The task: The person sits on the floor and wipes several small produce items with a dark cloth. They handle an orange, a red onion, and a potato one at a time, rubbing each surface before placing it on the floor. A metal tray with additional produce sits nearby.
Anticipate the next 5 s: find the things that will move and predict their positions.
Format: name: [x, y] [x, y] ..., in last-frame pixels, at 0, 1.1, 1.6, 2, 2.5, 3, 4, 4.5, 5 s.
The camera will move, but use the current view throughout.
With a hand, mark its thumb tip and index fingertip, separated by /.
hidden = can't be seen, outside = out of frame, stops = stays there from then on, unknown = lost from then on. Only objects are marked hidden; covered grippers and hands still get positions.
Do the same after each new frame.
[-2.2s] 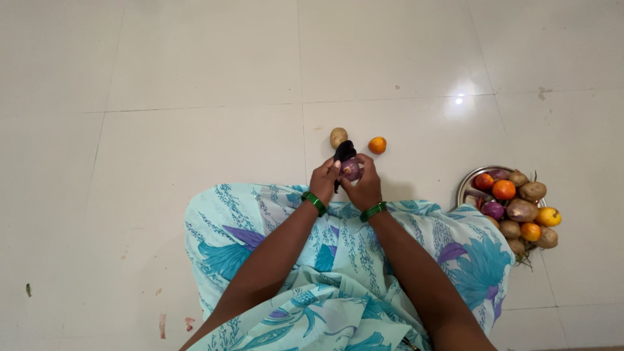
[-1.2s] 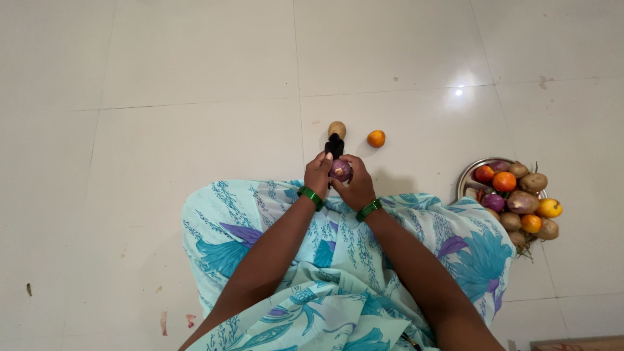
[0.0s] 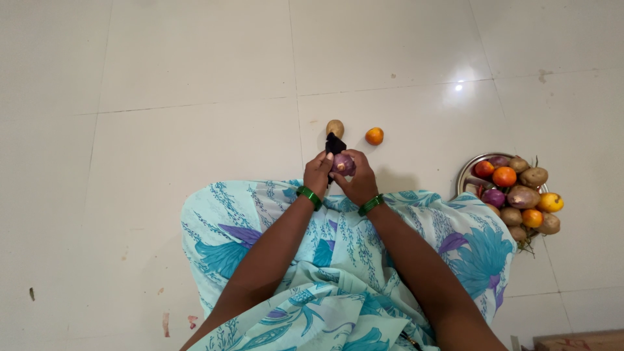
red onion: [343, 164] [358, 156] [335, 168] [353, 158] [352, 160] [343, 167] [343, 170] [366, 161] [352, 164]
black cloth: [333, 149] [342, 156] [328, 147] [340, 151] [341, 151] [340, 148] [340, 151] [352, 154] [343, 152]
left hand: [331, 154]/[337, 150] [340, 161]/[346, 159] [324, 151]/[329, 145] [337, 160]/[342, 157] [337, 159]/[339, 151] [334, 155]/[336, 146] [336, 159]/[336, 146] [346, 168]/[347, 156] [340, 161]/[338, 148]
right hand: [332, 176]/[345, 153] [345, 163]/[362, 145] [325, 180]/[335, 156] [341, 166]/[360, 146] [339, 169]/[355, 150] [332, 178]/[345, 154] [331, 178]/[346, 153] [348, 162]/[373, 143] [336, 171]/[356, 148]

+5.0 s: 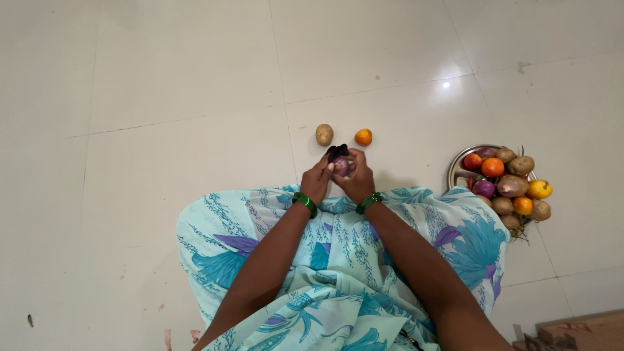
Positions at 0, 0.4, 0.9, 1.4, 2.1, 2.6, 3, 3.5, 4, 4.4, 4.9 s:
red onion: [344, 166] [340, 168] [356, 162] [337, 173] [341, 162] [345, 163] [332, 173] [340, 164] [339, 167] [331, 167] [348, 162]
left hand: [332, 164]/[331, 151] [331, 164]/[331, 151] [342, 173]/[343, 160] [330, 165]/[330, 152] [328, 163]/[332, 161] [332, 165]/[335, 163] [324, 160]/[326, 155] [325, 161]/[330, 161] [327, 161]/[331, 157] [321, 158]/[328, 160] [332, 164]/[335, 158]
right hand: [330, 173]/[348, 150] [327, 176]/[346, 151] [343, 165]/[363, 145] [326, 183]/[342, 155] [346, 160]/[352, 154] [335, 170]/[346, 155] [324, 183]/[331, 163] [345, 159]/[346, 157] [330, 173]/[338, 158] [328, 174]/[334, 159] [341, 162]/[347, 155]

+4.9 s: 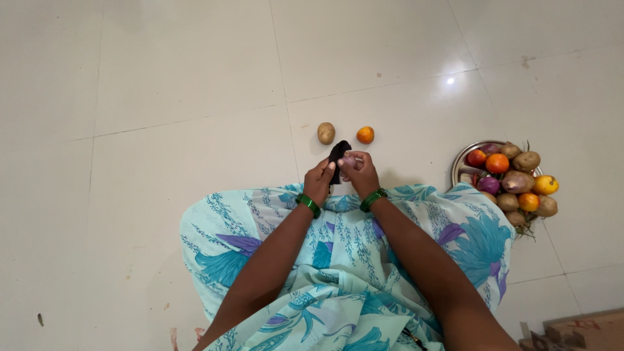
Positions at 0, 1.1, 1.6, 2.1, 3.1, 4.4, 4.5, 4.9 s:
red onion: [349, 162] [351, 159] [337, 166] [335, 170] [343, 165] [370, 164] [377, 159] [383, 152]
black cloth: [337, 157] [335, 159] [329, 154] [330, 154] [331, 159] [343, 167] [348, 171] [361, 182]
left hand: [333, 164]/[336, 158] [330, 161]/[335, 157] [325, 159]/[331, 155] [324, 158]/[331, 156] [329, 161]/[334, 157] [338, 167]/[341, 157] [342, 168]/[345, 159] [361, 173]/[357, 165]
right hand: [342, 162]/[348, 155] [351, 155]/[356, 149] [334, 170]/[337, 158] [337, 167]/[341, 157] [335, 172]/[345, 154] [366, 172]/[367, 150] [373, 165]/[376, 146] [378, 155]/[387, 137]

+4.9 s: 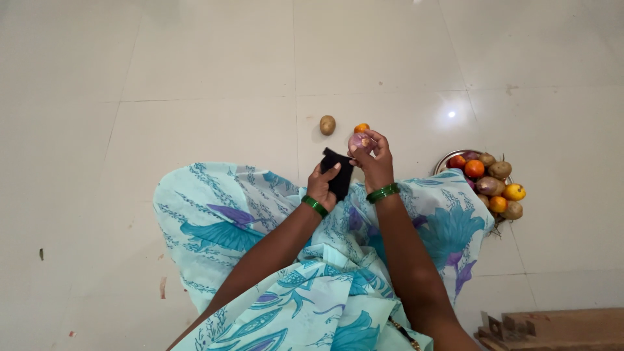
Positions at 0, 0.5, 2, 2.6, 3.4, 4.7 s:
red onion: [360, 144] [365, 136] [333, 152] [341, 146] [347, 142] [325, 158]
black cloth: [337, 173] [333, 164] [330, 145] [330, 144] [332, 144] [325, 142]
left hand: [339, 164]/[336, 157] [332, 155]/[329, 150] [324, 138]/[334, 143] [327, 137]/[336, 142] [325, 137]/[336, 141] [321, 140]/[330, 142]
right hand: [354, 146]/[366, 131] [355, 139]/[374, 122] [332, 165]/[335, 138] [334, 157]/[344, 132] [335, 154]/[351, 131] [319, 172]/[332, 145]

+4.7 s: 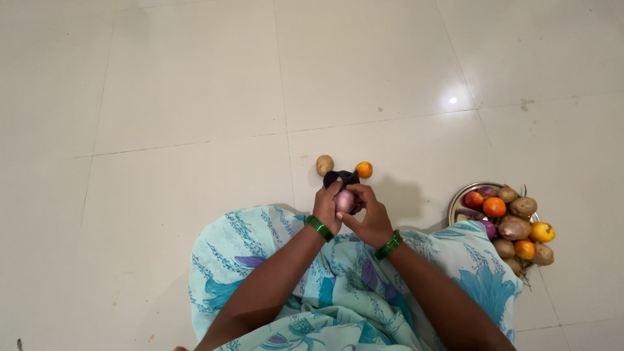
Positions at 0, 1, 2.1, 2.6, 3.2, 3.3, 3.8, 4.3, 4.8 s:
red onion: [344, 201] [353, 192] [373, 182] [366, 185] [380, 179] [380, 178] [355, 196] [379, 178] [356, 199]
black cloth: [342, 181] [342, 181] [343, 185] [349, 186] [359, 187] [360, 187] [351, 180] [366, 186] [354, 183]
left hand: [338, 180]/[347, 180] [338, 181]/[346, 179] [339, 182]/[347, 183] [347, 181]/[355, 186] [354, 186]/[360, 176] [355, 186]/[359, 175] [346, 180]/[351, 167] [358, 195]/[361, 174] [350, 183]/[353, 167]
right hand: [339, 216]/[350, 186] [345, 205]/[361, 181] [366, 186]/[376, 172] [360, 191]/[372, 175] [386, 173]/[382, 168] [381, 175]/[381, 167] [348, 203]/[355, 183] [380, 176]/[382, 170] [351, 202]/[355, 188]

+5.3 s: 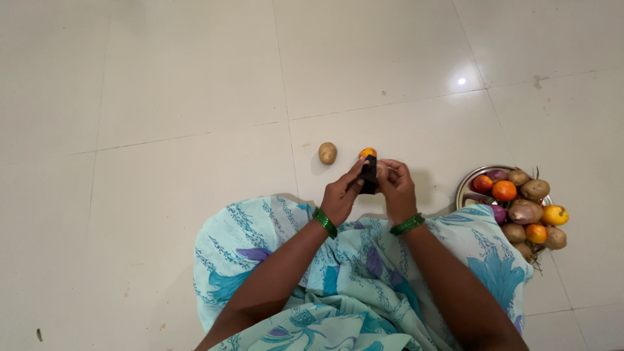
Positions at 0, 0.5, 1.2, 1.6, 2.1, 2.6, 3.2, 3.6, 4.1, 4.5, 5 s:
red onion: [383, 174] [383, 171] [360, 190] [372, 174] [371, 176] [365, 181] [373, 175] [379, 170] [358, 186] [376, 172] [380, 170]
black cloth: [368, 175] [369, 176] [355, 176] [347, 177] [356, 179] [353, 172] [356, 175] [362, 172] [354, 169] [360, 173] [364, 173]
left hand: [361, 181]/[364, 161] [363, 184]/[365, 162] [357, 175]/[361, 166] [340, 171]/[346, 163] [352, 171]/[360, 161] [349, 172]/[355, 158] [350, 173]/[357, 162] [355, 177]/[359, 163] [347, 172]/[354, 156] [354, 176]/[359, 161] [359, 180]/[361, 162]
right hand: [380, 170]/[381, 163] [383, 169]/[385, 162] [351, 198]/[356, 181] [374, 178]/[381, 164] [368, 181]/[379, 164] [359, 187]/[370, 168] [368, 178]/[378, 163] [375, 171]/[383, 160] [354, 190]/[360, 173] [371, 175]/[378, 161] [377, 171]/[382, 159]

